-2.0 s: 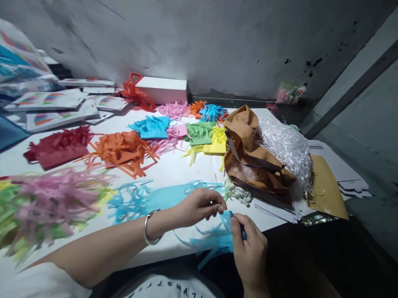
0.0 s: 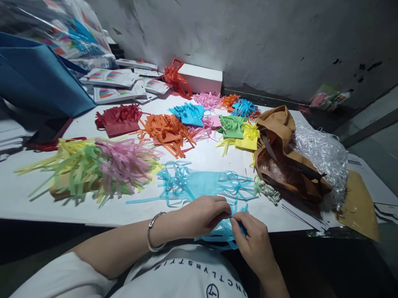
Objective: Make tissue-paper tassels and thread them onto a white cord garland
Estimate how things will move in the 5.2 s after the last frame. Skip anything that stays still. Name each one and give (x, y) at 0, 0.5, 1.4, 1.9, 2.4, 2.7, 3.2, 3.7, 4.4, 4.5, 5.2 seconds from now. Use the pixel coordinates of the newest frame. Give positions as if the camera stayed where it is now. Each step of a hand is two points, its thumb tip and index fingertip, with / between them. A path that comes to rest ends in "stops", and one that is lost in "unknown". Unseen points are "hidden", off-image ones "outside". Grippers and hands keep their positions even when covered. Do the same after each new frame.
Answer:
light blue tissue-paper tassel: (224, 234) (222, 237) (221, 236) (208, 235) (124, 158) (130, 159) stops
light blue tissue-paper tassel: (204, 184) (204, 184) (204, 184) (204, 184) (202, 187) (208, 186) (208, 189) (207, 192) (208, 196) (208, 196) (214, 196)
left hand: (226, 217)/(230, 220) (222, 218)/(226, 221) (213, 224)/(213, 225) (193, 215)/(195, 217) (153, 174)/(151, 163) (195, 201)/(198, 202) (191, 205)/(197, 204) (189, 203)/(192, 194) (196, 205)/(201, 208) (196, 208)/(200, 210) (205, 186)/(201, 189)
right hand: (235, 220)/(231, 226) (229, 220)/(226, 226) (219, 228)/(218, 219) (207, 222)/(204, 214) (204, 204)/(200, 191) (219, 200)/(216, 196) (215, 206)/(207, 195) (216, 209)/(210, 205) (225, 214)/(219, 197) (216, 214)/(205, 201) (225, 193)/(225, 192)

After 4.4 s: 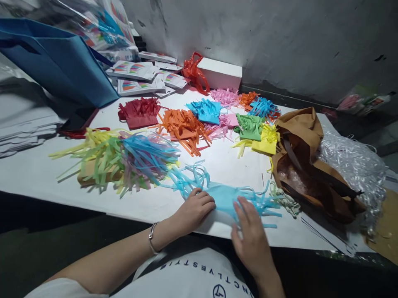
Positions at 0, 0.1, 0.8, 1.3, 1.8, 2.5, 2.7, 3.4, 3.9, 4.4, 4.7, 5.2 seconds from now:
light blue tissue-paper tassel: (223, 198) (222, 198) (228, 198) (226, 200) (225, 202) (223, 205) (221, 208) (222, 205) (224, 211) (228, 211) (227, 208) (227, 248)
left hand: (212, 207)/(215, 210) (211, 210)/(215, 212) (220, 187)/(216, 189) (219, 202)/(221, 203) (216, 196)/(212, 199) (219, 204)/(218, 205) (215, 206)/(214, 209) (217, 206)/(218, 206) (216, 204)/(216, 209) (220, 207)/(221, 211) (223, 210)/(222, 211) (247, 232)/(239, 230)
right hand: (242, 221)/(237, 202) (232, 218)/(222, 204) (242, 198)/(241, 196) (228, 208)/(225, 204) (236, 205)/(236, 209) (227, 208)/(225, 207) (231, 211)/(228, 212) (226, 209)/(223, 210) (235, 214)/(231, 216) (237, 214)/(231, 214) (230, 213)/(228, 213) (248, 228)/(243, 226)

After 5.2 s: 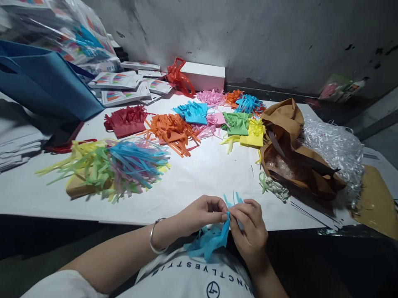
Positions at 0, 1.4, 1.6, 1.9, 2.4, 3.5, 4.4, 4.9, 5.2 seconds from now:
light blue tissue-paper tassel: (216, 236) (227, 233) (228, 232) (235, 227) (223, 233) (211, 222) hidden hidden hidden
stack of printed white packaging sleeves: (316, 214) (316, 214) (316, 214) (316, 214) (316, 214) (316, 214) (305, 199) (305, 197) (293, 242)
right hand: (234, 215)/(228, 213) (282, 229)/(273, 227) (288, 229)/(277, 227) (282, 223)/(275, 223) (259, 222)/(251, 225) (230, 222)/(225, 227) (330, 207)/(342, 212) (333, 216)/(327, 215) (320, 288)/(317, 279)

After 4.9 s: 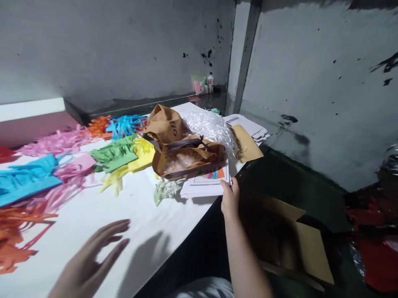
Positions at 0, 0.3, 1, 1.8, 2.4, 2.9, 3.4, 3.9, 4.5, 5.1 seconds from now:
stack of printed white packaging sleeves: (206, 179) (211, 224) (207, 236) (175, 238) (153, 240) (144, 246) (146, 245) (152, 242) (148, 238) (97, 273)
right hand: (222, 179)/(223, 180) (231, 241)/(235, 232) (214, 256)/(207, 254) (243, 233)/(250, 230) (179, 239)/(187, 230) (175, 233)/(185, 230) (175, 232)/(182, 217) (181, 230)/(192, 212) (185, 232)/(190, 220) unknown

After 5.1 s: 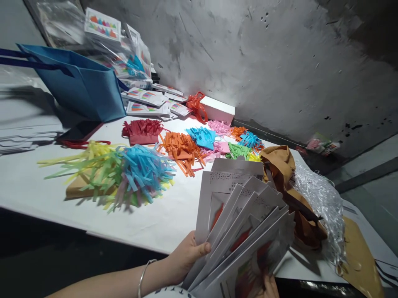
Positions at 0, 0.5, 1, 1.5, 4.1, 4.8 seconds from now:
stack of printed white packaging sleeves: (239, 233) (241, 234) (241, 234) (239, 239) (236, 237) (263, 236)
left hand: (212, 245)/(224, 233) (213, 232)/(219, 245) (214, 238)/(222, 240) (218, 241)/(224, 239) (212, 229)/(217, 218) (251, 264)/(253, 266)

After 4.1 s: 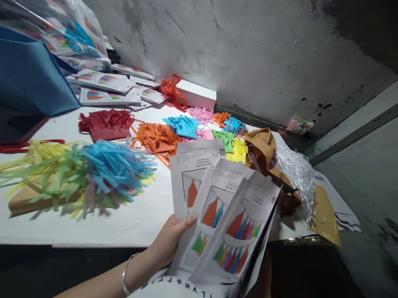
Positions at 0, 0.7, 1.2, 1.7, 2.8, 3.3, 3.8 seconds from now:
stack of printed white packaging sleeves: (223, 219) (247, 214) (223, 208) (224, 216) (221, 219) (227, 221) (225, 219)
left hand: (199, 217)/(204, 206) (236, 241)/(239, 242) (203, 211)/(203, 200) (192, 217)/(198, 210) (197, 222)/(198, 209) (196, 215)/(191, 203) unknown

